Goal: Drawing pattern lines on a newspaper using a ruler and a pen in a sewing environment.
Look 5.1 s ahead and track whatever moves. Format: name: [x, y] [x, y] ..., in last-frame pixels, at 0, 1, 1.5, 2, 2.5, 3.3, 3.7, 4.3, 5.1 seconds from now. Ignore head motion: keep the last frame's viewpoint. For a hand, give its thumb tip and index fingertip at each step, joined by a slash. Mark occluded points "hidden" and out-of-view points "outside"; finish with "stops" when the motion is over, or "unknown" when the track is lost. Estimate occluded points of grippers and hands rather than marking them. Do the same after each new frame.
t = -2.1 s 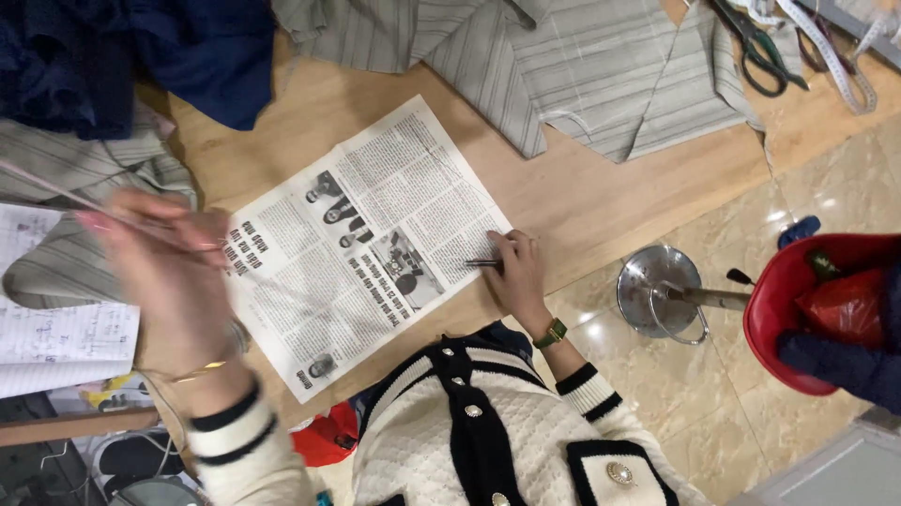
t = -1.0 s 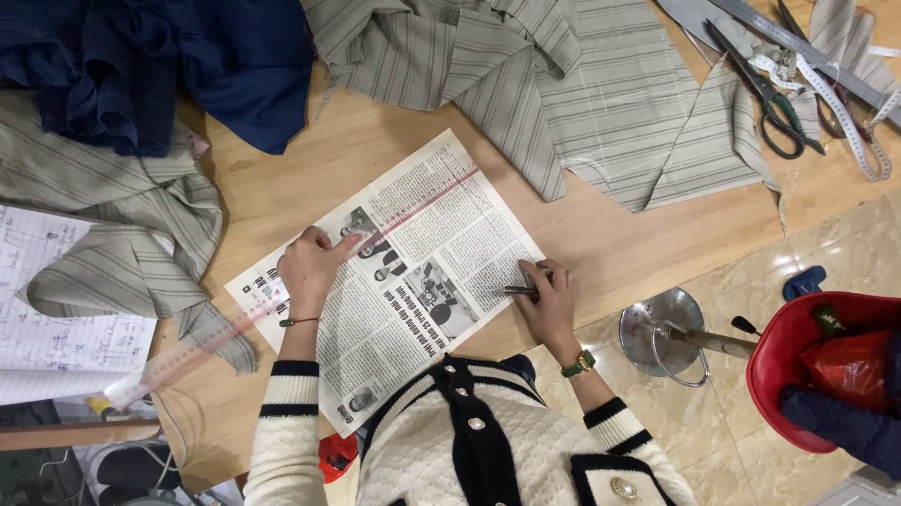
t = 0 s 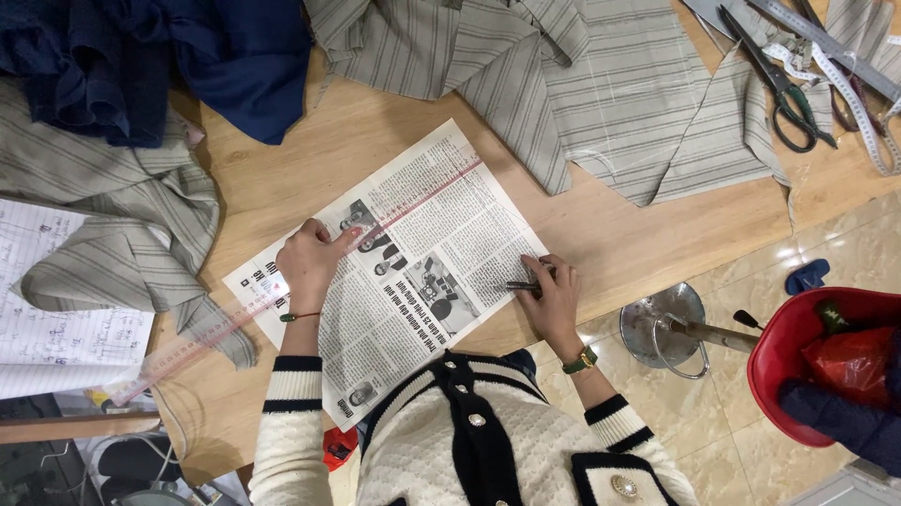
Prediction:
clear ruler with red markings: [293, 278] [297, 279] [308, 276] [268, 294] [159, 408] [466, 264] [440, 296] [402, 302] [396, 302]
black pen: [524, 287] [525, 286] [525, 285] [524, 285] [468, 306] [510, 358] [497, 381] [462, 376] [451, 372]
newspaper sheet: [390, 270] [390, 270] [390, 270] [390, 270] [385, 277] [364, 268] [374, 250] stops
grey striped fabric piece: [120, 218] [120, 218] [120, 218] [120, 218] [120, 218] [120, 218] [120, 218] [121, 233] [143, 216]
left hand: [359, 229]/[330, 244] [363, 230]/[331, 244] [361, 232]/[331, 243] [320, 226]/[300, 230] [80, 398]/[106, 384] [441, 312]/[427, 291] [406, 289]/[387, 262] [94, 290]/outside [217, 268]/[206, 257]
right hand: [516, 288]/[523, 259] [518, 289]/[524, 258] [516, 287]/[523, 258] [515, 288]/[523, 261] [463, 309]/[463, 280] [495, 349]/[501, 313] [483, 365]/[484, 332] [451, 367]/[447, 331] [449, 365]/[437, 335]

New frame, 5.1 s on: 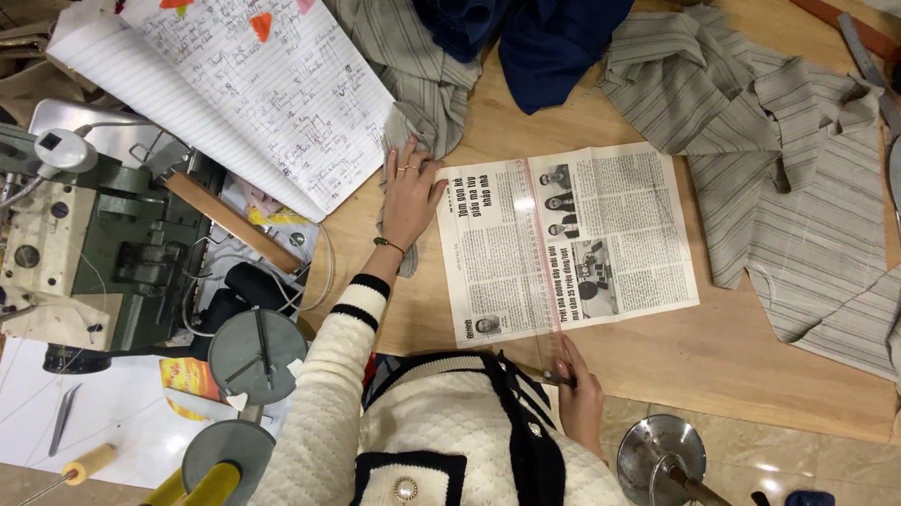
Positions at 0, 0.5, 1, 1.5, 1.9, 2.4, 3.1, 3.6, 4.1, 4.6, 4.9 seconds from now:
clear ruler with red markings: [542, 292] [553, 301] [563, 299] [571, 305] [571, 302] [572, 305] [576, 314] [579, 305] stops
black pen: [559, 378] [578, 396] [592, 397] [599, 395] [601, 389] [601, 384] [599, 381] [603, 378] stops
left hand: [444, 178]/[441, 165] [533, 215]/[533, 185] [550, 228]/[545, 193] [552, 235]/[555, 197] [551, 232]/[554, 197] [550, 230]/[555, 197] [556, 228]/[557, 194] [562, 229]/[563, 193] [561, 232]/[566, 200] stops
right hand: [557, 371]/[567, 339] [578, 385]/[578, 360] [585, 387]/[592, 376] [593, 391]/[607, 380] [590, 383]/[611, 378] [588, 380]/[608, 374] [586, 373]/[609, 372] stops

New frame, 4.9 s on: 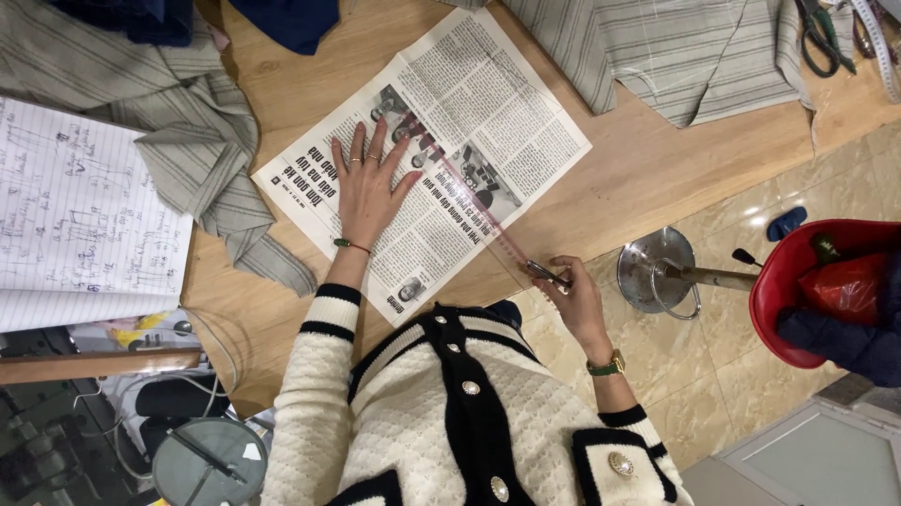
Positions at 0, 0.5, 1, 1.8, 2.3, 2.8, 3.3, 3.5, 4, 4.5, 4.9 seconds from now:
black pen: [548, 274] [547, 276] [547, 275] [546, 274] [559, 218] [474, 122] [425, 100] [425, 98] [417, 96] [475, 160] [545, 317]
left hand: [422, 171]/[409, 138] [422, 166]/[409, 141] [438, 168]/[409, 138] [437, 169]/[409, 139] [444, 185]/[408, 140] [443, 185]/[407, 144] [448, 188]/[410, 144] stops
right hand: [531, 283]/[550, 264] [534, 286]/[551, 264] [533, 283]/[552, 265] [534, 284]/[551, 264] [549, 222]/[543, 213] [458, 123]/[447, 115] [408, 104]/[405, 103] [409, 101]/[404, 102] [401, 105]/[400, 105] [473, 159]/[464, 151] [526, 322]/[542, 288]

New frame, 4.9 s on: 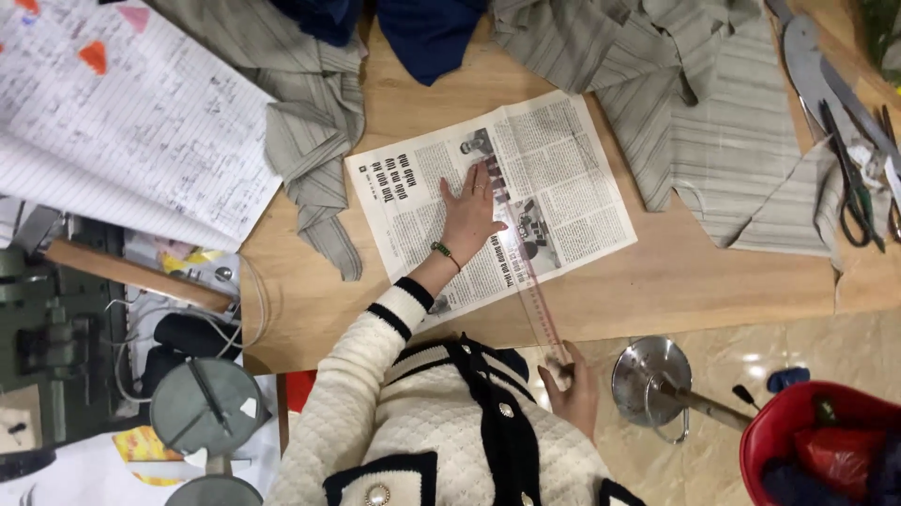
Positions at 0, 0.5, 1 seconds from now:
clear ruler with red markings: [524, 281] [485, 195] [451, 184]
black pen: [559, 371] [537, 317] [516, 262]
left hand: [506, 228]/[488, 173] [522, 256]/[534, 240] [448, 190]/[472, 203]
right hand: [539, 371]/[564, 343] [506, 324]/[531, 285] [505, 273]/[494, 239]

